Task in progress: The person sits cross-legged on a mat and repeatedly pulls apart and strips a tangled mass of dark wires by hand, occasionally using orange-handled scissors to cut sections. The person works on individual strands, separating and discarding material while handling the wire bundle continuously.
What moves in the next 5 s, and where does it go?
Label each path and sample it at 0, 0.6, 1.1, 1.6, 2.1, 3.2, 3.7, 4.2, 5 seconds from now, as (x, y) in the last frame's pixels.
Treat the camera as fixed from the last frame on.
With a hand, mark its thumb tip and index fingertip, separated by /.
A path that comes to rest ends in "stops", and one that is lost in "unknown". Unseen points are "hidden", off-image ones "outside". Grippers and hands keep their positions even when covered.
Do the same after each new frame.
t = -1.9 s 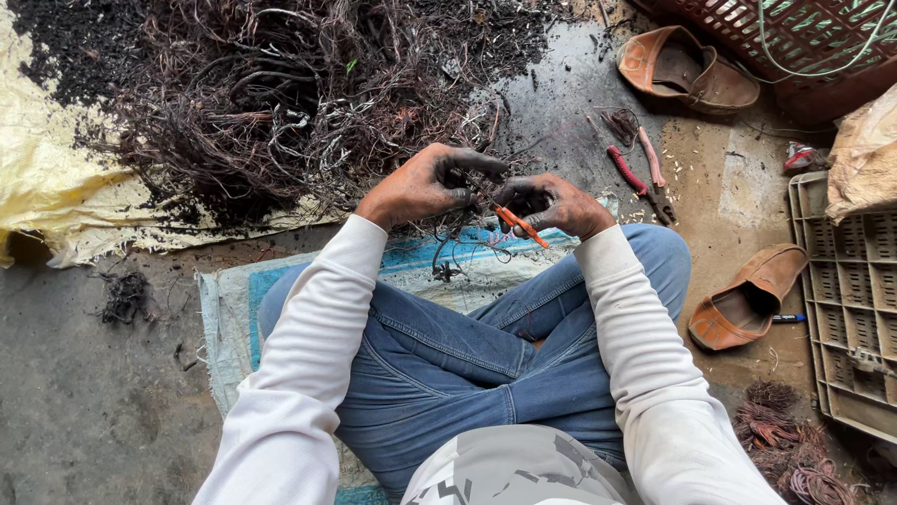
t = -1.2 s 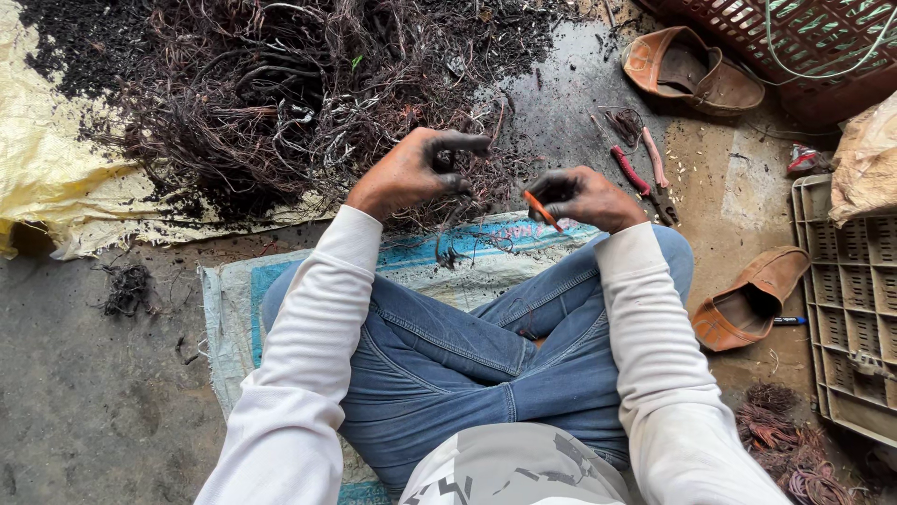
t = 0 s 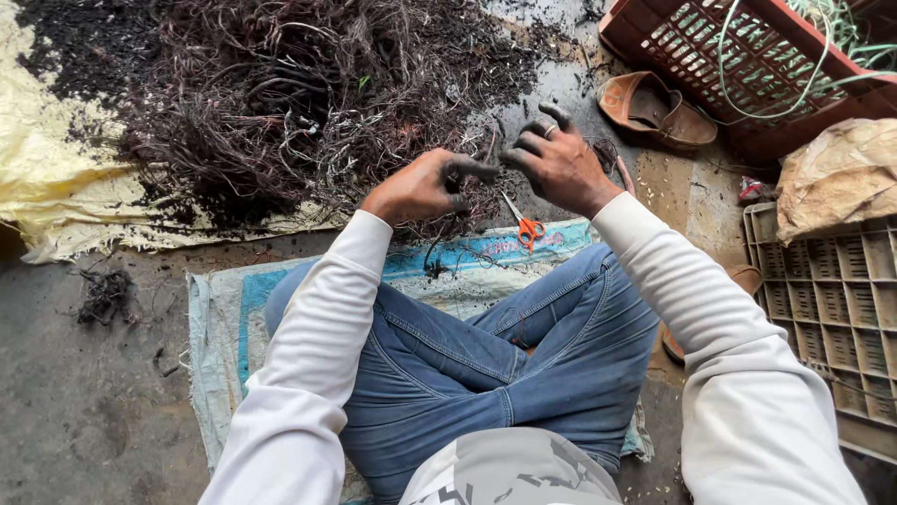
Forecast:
left hand: (469, 206)/(501, 170) (461, 149)/(493, 120) (494, 163)/(497, 154) (488, 158)/(487, 156) (488, 164)/(479, 158) (483, 148)/(484, 141) (485, 156)/(486, 143) (478, 150)/(481, 142) (451, 145)/(469, 111)
right hand: (520, 162)/(500, 152) (527, 139)/(519, 134) (512, 129)/(511, 122) (498, 140)/(495, 131) (501, 143)/(503, 113) (492, 158)/(488, 159) (492, 163)/(498, 159) (494, 161)/(489, 157) (627, 114)/(628, 113)

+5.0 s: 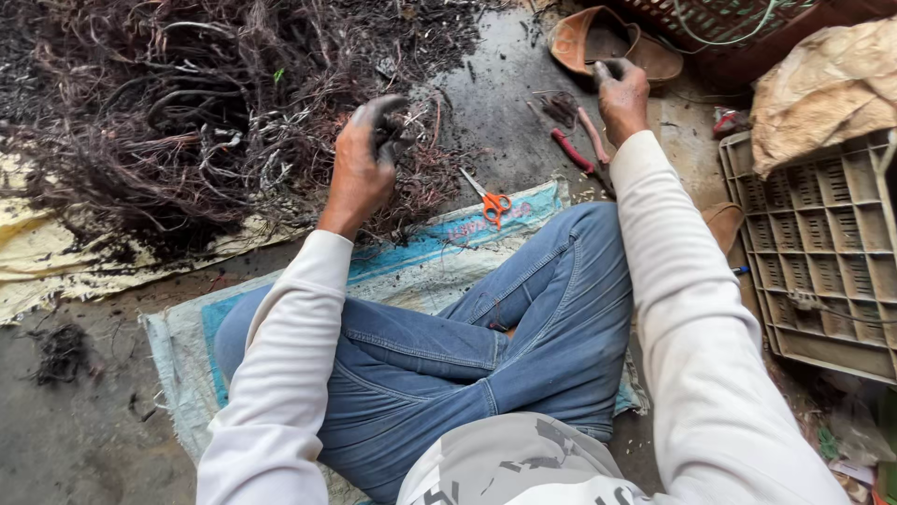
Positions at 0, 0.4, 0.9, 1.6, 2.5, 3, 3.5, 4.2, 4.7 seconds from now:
tangled clump of thin copper wires: (418, 182) (421, 179) (393, 226) stops
thick charred cable piece: hidden hidden (408, 129) (472, 96) (466, 46) (311, 113) (318, 167) (383, 176) (221, 167)
left hand: (396, 139)/(407, 99) (405, 133)/(402, 88) (397, 161)/(387, 130) (391, 130)/(406, 93) (400, 145)/(368, 99) (295, 105)/(306, 106) (262, 104)/(271, 108) (396, 192)/(384, 139) (226, 144)/(219, 138)
right hand: (595, 69)/(597, 68) (436, 134)/(428, 110) (436, 118)/(430, 106) (544, 97)/(532, 84) outside (379, 181)/(358, 171) (372, 212)/(355, 214) (397, 183)/(380, 186) (404, 184)/(393, 186)

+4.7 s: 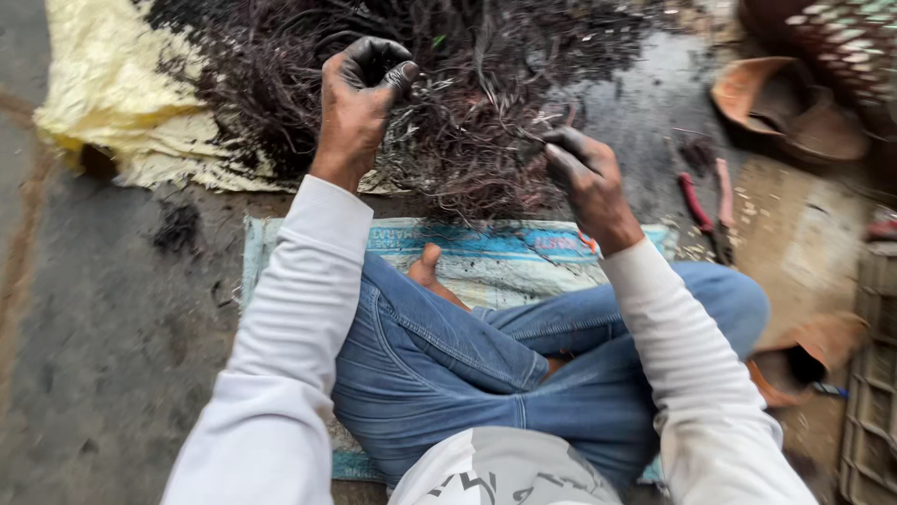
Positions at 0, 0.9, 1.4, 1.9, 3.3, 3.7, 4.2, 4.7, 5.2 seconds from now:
left hand: (414, 68)/(410, 61) (367, 67)/(383, 53) outside (541, 174)/(535, 166) (547, 172)/(546, 165) (552, 169)/(553, 158) (483, 115)/(483, 110) (512, 116)/(522, 110) (554, 152)/(556, 149)
right hand: (549, 150)/(538, 149) (560, 178)/(551, 180) (555, 193)/(548, 194) (561, 158)/(556, 165) (568, 166)/(576, 153) (568, 163)/(573, 160) (551, 190)/(556, 180) (576, 167)/(572, 168) (564, 168)/(571, 155)

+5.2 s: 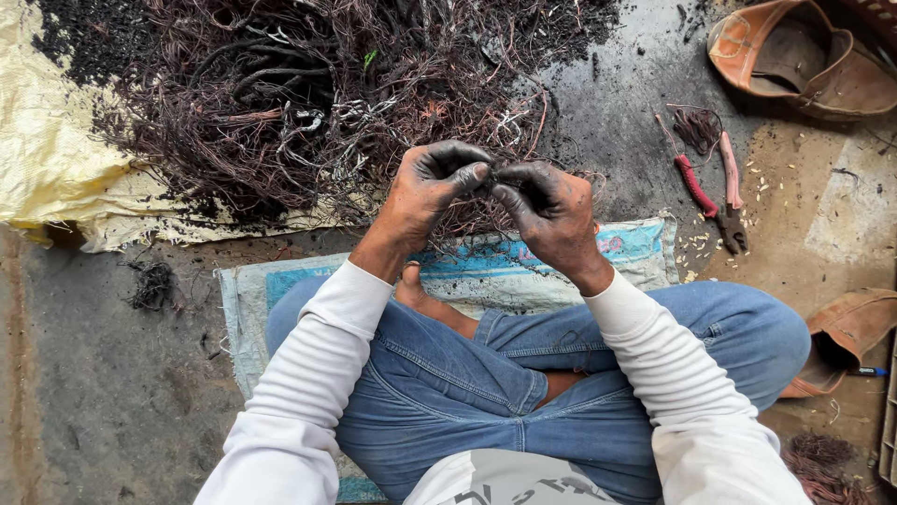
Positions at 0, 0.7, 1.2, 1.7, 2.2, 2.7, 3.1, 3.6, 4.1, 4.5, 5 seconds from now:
thin dark wire strand: (493, 174) (503, 178) (504, 178) (509, 171) (504, 195) (506, 169) (525, 155) (497, 133) (488, 110) (529, 116) (415, 75)
left hand: (484, 171)/(489, 162) (506, 194)/(501, 175) (497, 192)/(491, 181) (512, 208)/(492, 150) (482, 196)/(487, 183) (486, 191)/(485, 167) (479, 192)/(491, 164) (420, 125)/(426, 121) (362, 104)/(366, 104) (412, 124)/(407, 125) (361, 110)/(362, 111)
right hand: (496, 191)/(503, 173) (514, 181)/(511, 180) (518, 175)/(509, 180) (526, 170)/(520, 165) (539, 232)/(530, 218) (534, 183)/(524, 162) (561, 165)/(552, 173) (570, 198)/(565, 184) (633, 138)/(632, 141) (754, 118)/(761, 124) (672, 148)/(677, 114)

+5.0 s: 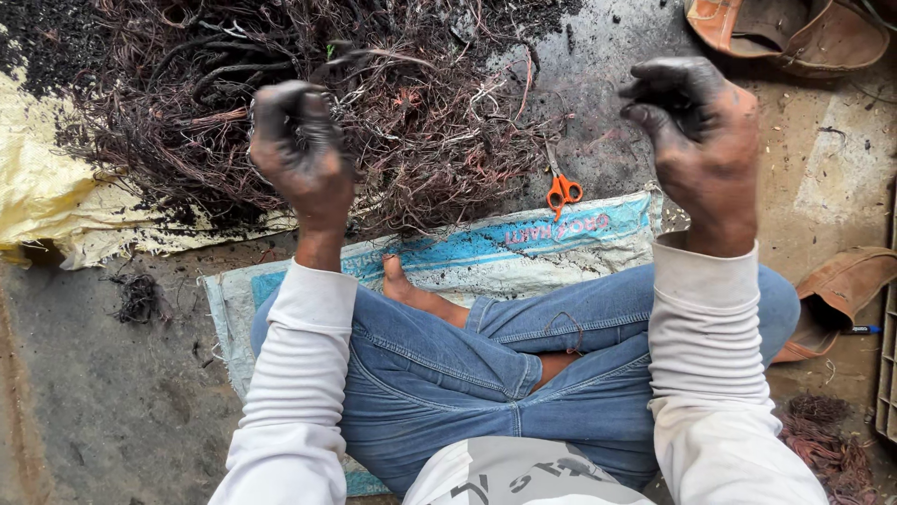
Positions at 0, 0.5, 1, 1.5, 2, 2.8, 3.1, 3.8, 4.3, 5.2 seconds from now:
short copper wire strand: hidden hidden hidden (497, 146) (478, 159) (480, 161) (487, 166) (479, 163) (495, 164) (484, 162)
left hand: (318, 98)/(319, 98) (189, 101)/(186, 100) (317, 99)/(319, 89) (466, 180)/(458, 140) (466, 168)/(461, 159) (468, 165)/(472, 153) (481, 177)/(479, 163) (466, 174)/(474, 158) (404, 117)/(402, 96) (471, 178)/(476, 161)
right hand: (644, 114)/(646, 77) (684, 89)/(660, 77) (656, 94)/(648, 66) (509, 153)/(508, 148) (488, 175)/(485, 169) (493, 166)/(496, 158) (497, 159)/(504, 158) (488, 171)/(490, 175) (502, 168)/(507, 174) (493, 166)/(497, 163)

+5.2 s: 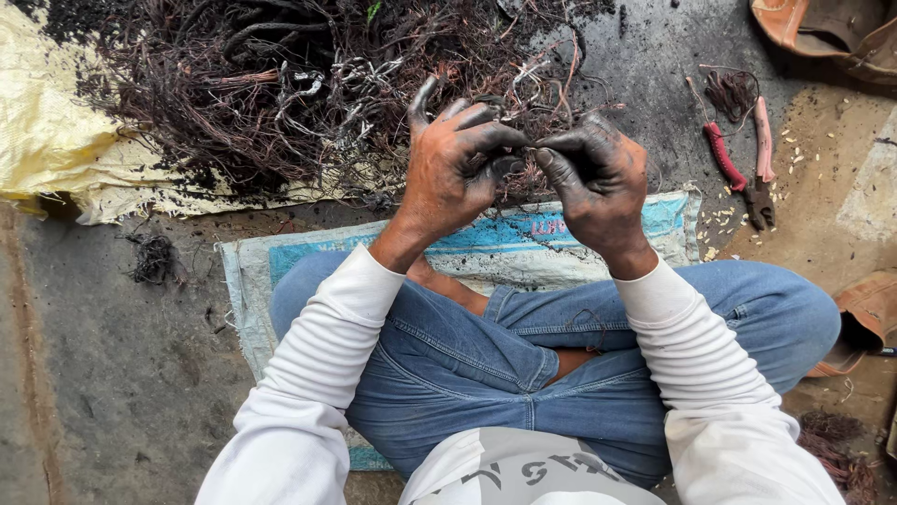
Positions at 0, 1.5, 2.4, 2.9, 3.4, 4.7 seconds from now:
orange-handled scissors: hidden (616, 188) (616, 188) (616, 188) (626, 176) (461, 201)
short copper wire strand: (531, 147) (448, 58) (332, 27) outside (390, 77) (428, 96)
left hand: (514, 162)/(523, 146) (428, 65)/(436, 82) (334, 74)/(321, 52) (316, 67)/(315, 45) (372, 92)/(375, 66) (424, 116)/(422, 92)
right hand: (541, 152)/(545, 150) (698, 152)/(721, 126) (647, 177)/(643, 167) (647, 179)/(654, 178) (610, 189)/(659, 178) (484, 212)/(483, 143)

